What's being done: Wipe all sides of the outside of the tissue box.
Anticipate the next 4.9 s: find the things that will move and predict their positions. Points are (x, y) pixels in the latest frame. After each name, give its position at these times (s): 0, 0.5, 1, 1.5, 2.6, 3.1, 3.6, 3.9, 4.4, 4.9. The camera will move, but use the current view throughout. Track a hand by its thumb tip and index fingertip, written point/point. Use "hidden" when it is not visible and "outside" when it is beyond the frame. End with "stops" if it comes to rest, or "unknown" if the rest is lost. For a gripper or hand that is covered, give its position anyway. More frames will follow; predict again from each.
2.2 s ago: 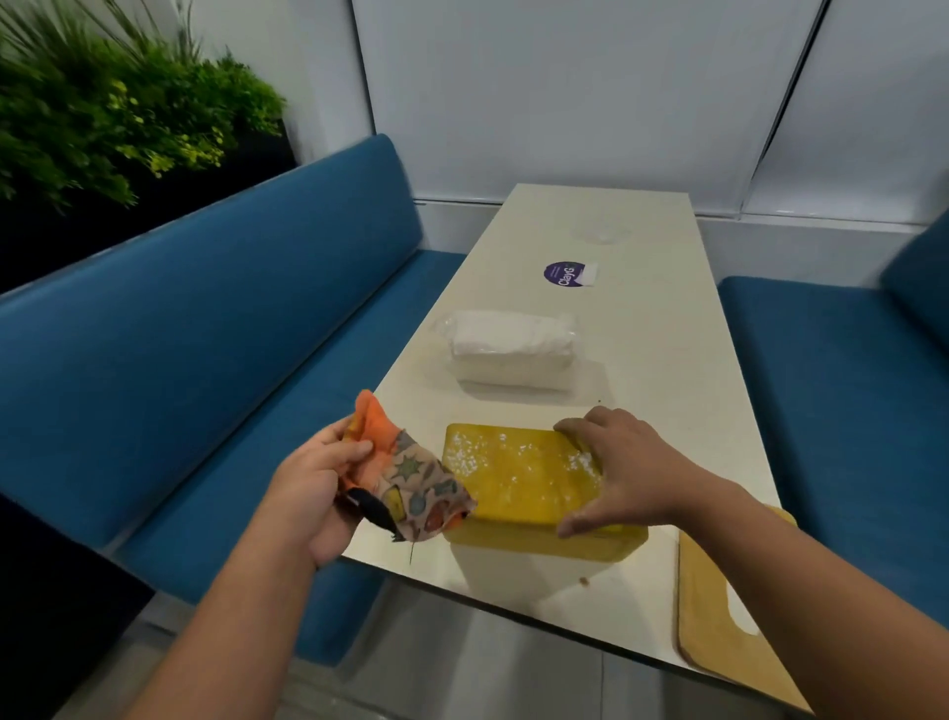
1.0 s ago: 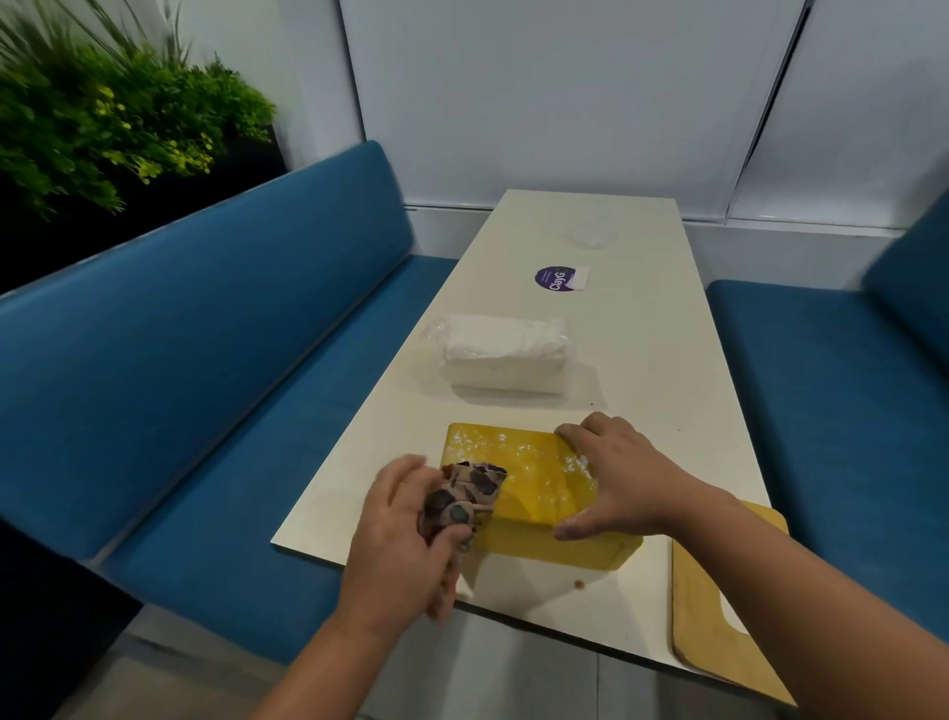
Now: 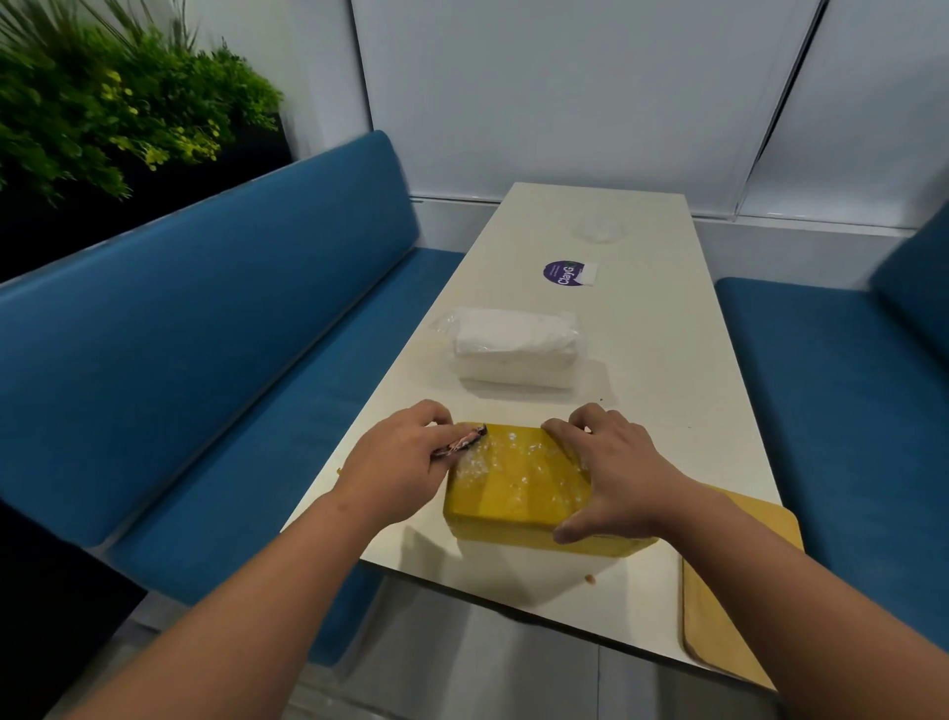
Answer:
patterned orange cloth: (452, 445) (494, 448) (479, 444) (454, 483) (474, 502) (507, 511) (514, 510) (531, 510) (484, 464) (502, 497)
left hand: (458, 440)/(473, 420) (495, 436)/(519, 424) (476, 431)/(499, 416) (439, 494)/(462, 468) (454, 509)/(476, 488) (504, 519)/(508, 496) (505, 514)/(511, 493) (515, 525)/(526, 507) (490, 454)/(494, 444) (488, 489)/(524, 478)

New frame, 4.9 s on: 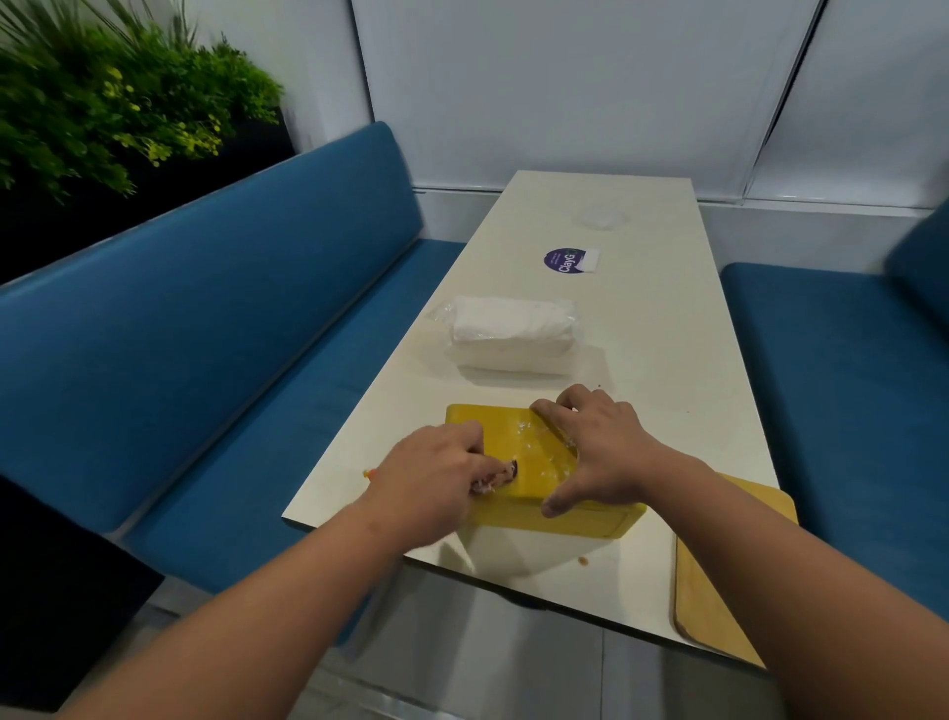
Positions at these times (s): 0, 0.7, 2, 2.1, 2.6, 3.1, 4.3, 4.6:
patterned orange cloth: (492, 480) (533, 486) (474, 423) (491, 427) (511, 432) (471, 421) (536, 444) (533, 425)
left hand: (479, 471)/(514, 460) (520, 511)/(527, 498) (464, 417)/(482, 401) (483, 419)/(499, 405) (503, 423)/(520, 411) (462, 415)/(476, 394) (550, 458)/(545, 439) (536, 423)/(522, 427)
right hand: (535, 510)/(529, 399) (537, 507)/(530, 397) (537, 508)/(529, 398) (536, 509)/(528, 398) (537, 511)/(529, 400) (580, 513)/(575, 394) stops

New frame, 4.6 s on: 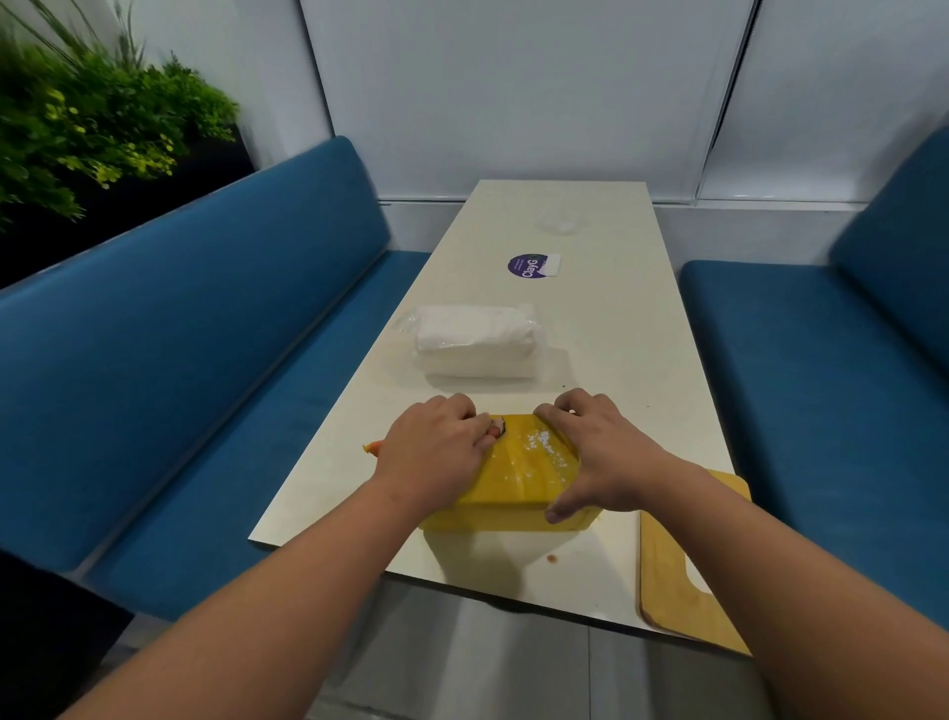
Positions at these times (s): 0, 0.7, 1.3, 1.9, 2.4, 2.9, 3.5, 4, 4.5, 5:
patterned orange cloth: (492, 429) (509, 489) (379, 527) (379, 492) (453, 509) (486, 477) (499, 477) (545, 459) (559, 480) (386, 460)
left hand: (494, 426)/(484, 431) (503, 491)/(507, 488) (487, 487)/(494, 471) (472, 424)/(481, 419) (493, 408)/(493, 409) (564, 412)/(567, 416) (572, 409)/(578, 410) (554, 454)/(557, 454) (551, 482)/(558, 489) (505, 460)/(510, 460)
right hand: (538, 516)/(531, 400) (539, 514)/(530, 400) (540, 514)/(529, 401) (541, 514)/(529, 400) (562, 515)/(564, 400) (563, 513)/(563, 406) (563, 509)/(563, 407) stops

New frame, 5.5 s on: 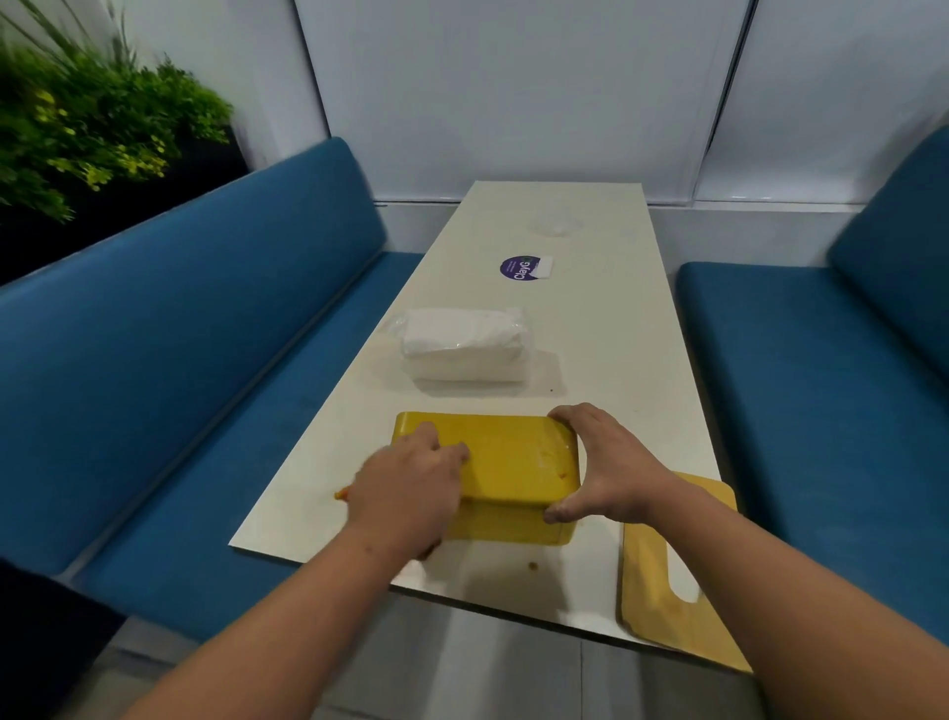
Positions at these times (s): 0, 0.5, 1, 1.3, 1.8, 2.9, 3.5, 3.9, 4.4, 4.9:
patterned orange cloth: (344, 494) (402, 497) (424, 482) (467, 495) hidden (513, 472) (515, 484) (512, 493) (468, 467) (475, 483)
left hand: (452, 466)/(462, 457) (402, 405)/(405, 406) (536, 520)/(549, 504) (520, 412)/(529, 411) (569, 458)/(582, 464) (591, 431)/(596, 443) (592, 452)/(596, 464) (589, 459)/(597, 472) (577, 493)/(584, 492) (570, 499)/(572, 493)
right hand: (540, 516)/(546, 410) (538, 514)/(547, 408) (541, 513)/(545, 406) (548, 511)/(569, 407) (551, 510)/(564, 416) (552, 512)/(562, 421) (555, 513)/(561, 429) (557, 513)/(562, 430) (564, 513)/(562, 419) (558, 510)/(560, 414)

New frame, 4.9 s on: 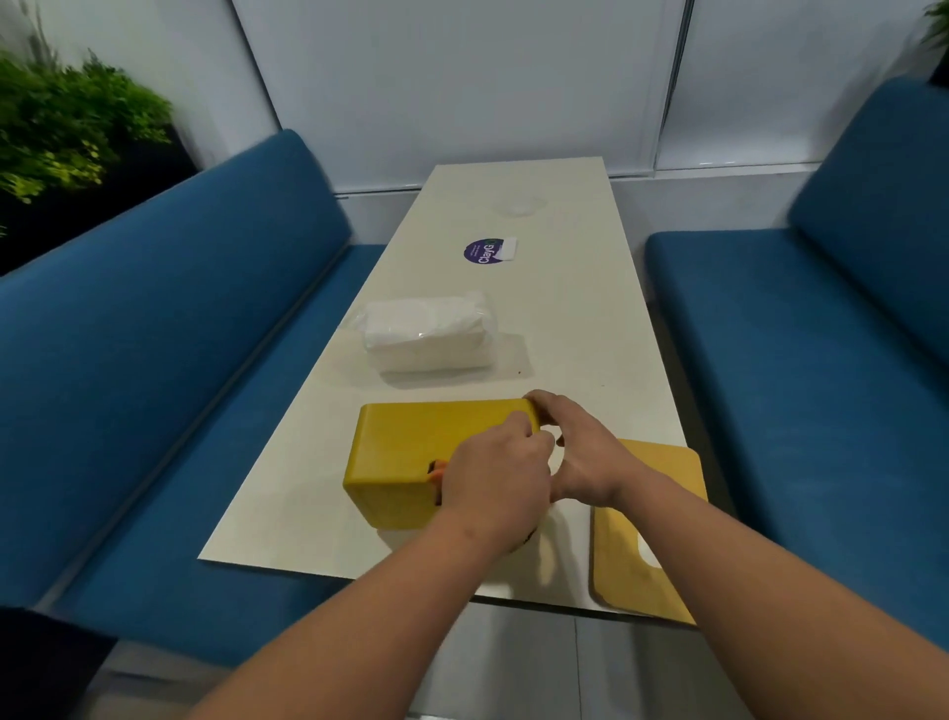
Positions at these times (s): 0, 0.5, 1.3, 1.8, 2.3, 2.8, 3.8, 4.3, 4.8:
yellow tissue box: (442, 463) (455, 463) (452, 464) (441, 466) (419, 395) (440, 414) (443, 421) (447, 425) (449, 431)
patterned orange cloth: (437, 474) (410, 477) (353, 485) (304, 515) (323, 435) (354, 421) (345, 424) (389, 426) (423, 433)
left hand: (533, 481)/(534, 474) (406, 395)/(414, 403) (348, 405)/(360, 411) (292, 436)/(302, 439) (307, 359)/(311, 370) (367, 347)/(379, 340) (411, 356)/(427, 360) (455, 358)/(473, 358) (502, 360)/(516, 362)
right hand: (524, 492)/(522, 397) (520, 497)/(523, 395) (518, 501)/(523, 399) (371, 500)/(375, 385) (452, 434)/(443, 312) (470, 460)/(482, 339) (482, 467)/(491, 342) stops

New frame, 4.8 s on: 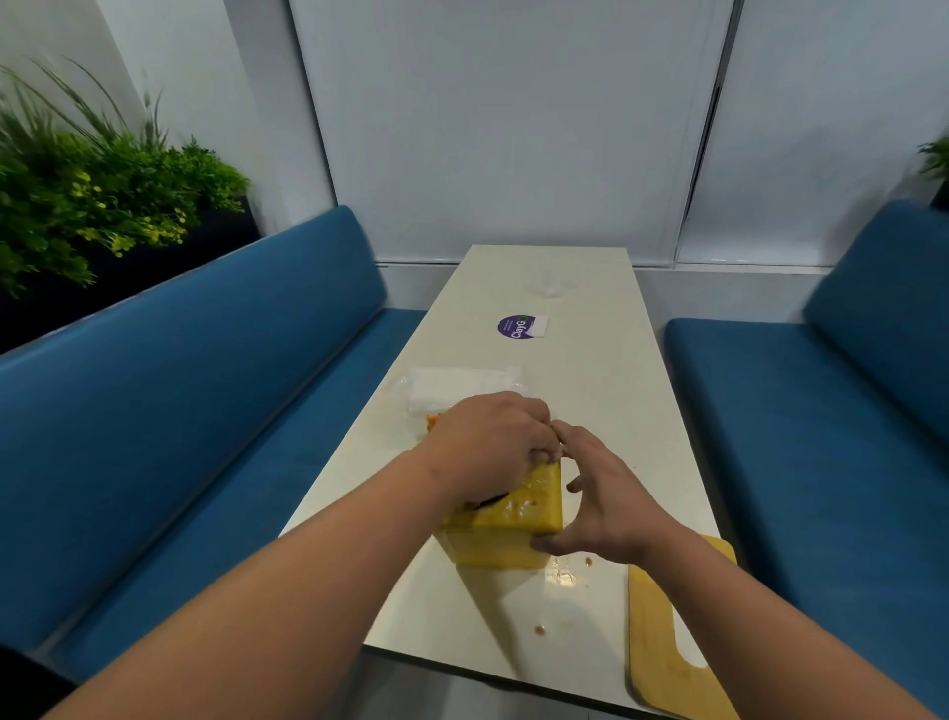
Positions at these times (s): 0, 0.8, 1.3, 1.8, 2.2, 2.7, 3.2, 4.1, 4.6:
patterned orange cloth: (477, 502) (414, 504) (400, 544) (427, 595) (475, 490) (494, 476) (529, 482) (472, 485) (504, 443)
left hand: (556, 439)/(566, 440) (473, 429)/(489, 428) (456, 458)/(470, 459) (456, 510)/(473, 503) (470, 420)/(454, 397) (497, 468)/(480, 441) (543, 516)/(538, 468) (460, 526)/(470, 482) (498, 436)/(502, 403)
right hand: (530, 544)/(540, 423) (530, 540)/(541, 419) (528, 531)/(532, 421) (525, 529)/(533, 420) (522, 535)/(536, 420) (519, 531)/(538, 418) (521, 526)/(534, 420) (521, 533)/(539, 425) (524, 536)/(545, 421)

